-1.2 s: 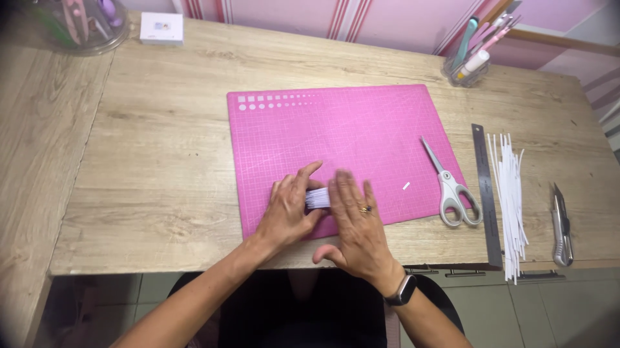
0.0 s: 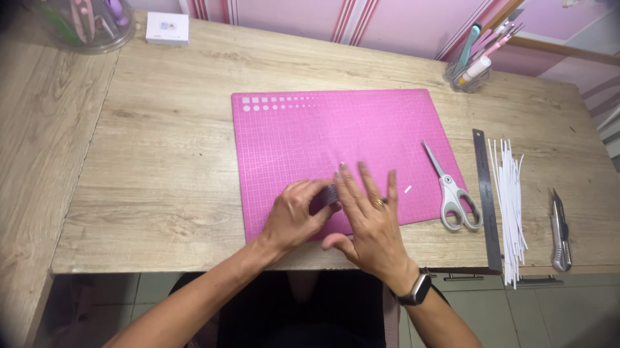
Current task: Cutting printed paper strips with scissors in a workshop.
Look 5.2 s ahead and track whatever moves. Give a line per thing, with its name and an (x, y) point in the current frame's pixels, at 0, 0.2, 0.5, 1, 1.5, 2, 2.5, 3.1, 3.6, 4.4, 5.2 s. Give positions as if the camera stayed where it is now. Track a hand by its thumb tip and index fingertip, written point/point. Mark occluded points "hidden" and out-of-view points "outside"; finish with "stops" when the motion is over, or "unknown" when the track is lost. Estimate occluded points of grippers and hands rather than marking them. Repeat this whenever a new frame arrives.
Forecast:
stack of small printed cards: (326, 197) (325, 198) (330, 197) (329, 196) (324, 197) (335, 194) (333, 195) (326, 192) (336, 199) (373, 212) (416, 220)
tiny white paper scrap: (408, 189) (408, 189) (408, 189) (408, 189) (408, 189) (408, 189) (408, 189) (408, 189) (408, 189) (441, 202) hidden
left hand: (333, 210)/(334, 187) (332, 208)/(335, 186) (332, 209)/(337, 186) (328, 207)/(334, 185) (326, 209)/(324, 156) (321, 211)/(320, 153) (329, 208)/(334, 171) (327, 209)/(330, 191) (327, 214)/(337, 190) (346, 210)/(342, 173) (397, 324)/(409, 321)
right hand: (318, 253)/(338, 174) (314, 248)/(332, 174) (317, 253)/(340, 177) (318, 225)/(337, 175) (319, 245)/(344, 179) (308, 267)/(313, 189) (341, 212)/(362, 164) (316, 251)/(330, 177) (344, 208)/(345, 187) (424, 231)/(427, 206) (427, 330)/(417, 325)

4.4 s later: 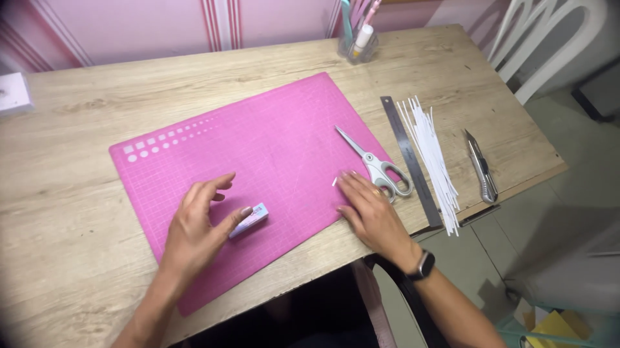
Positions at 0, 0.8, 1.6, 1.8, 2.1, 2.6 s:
stack of small printed cards: (248, 219) (276, 221) stops
bundle of thin white paper strips: (432, 162) (432, 162) (425, 211) (424, 222) (430, 238) (429, 242)
left hand: (244, 216)/(230, 178) (343, 301)/(355, 294) (413, 242)/(424, 241) (431, 237)/(453, 236) (443, 243)/(460, 242) (426, 249)/(447, 245)
right hand: (333, 211)/(331, 185) (348, 311)/(339, 307) (429, 230)/(428, 213) (429, 259)/(430, 238) (436, 267)/(439, 258) (425, 275)/(425, 249)

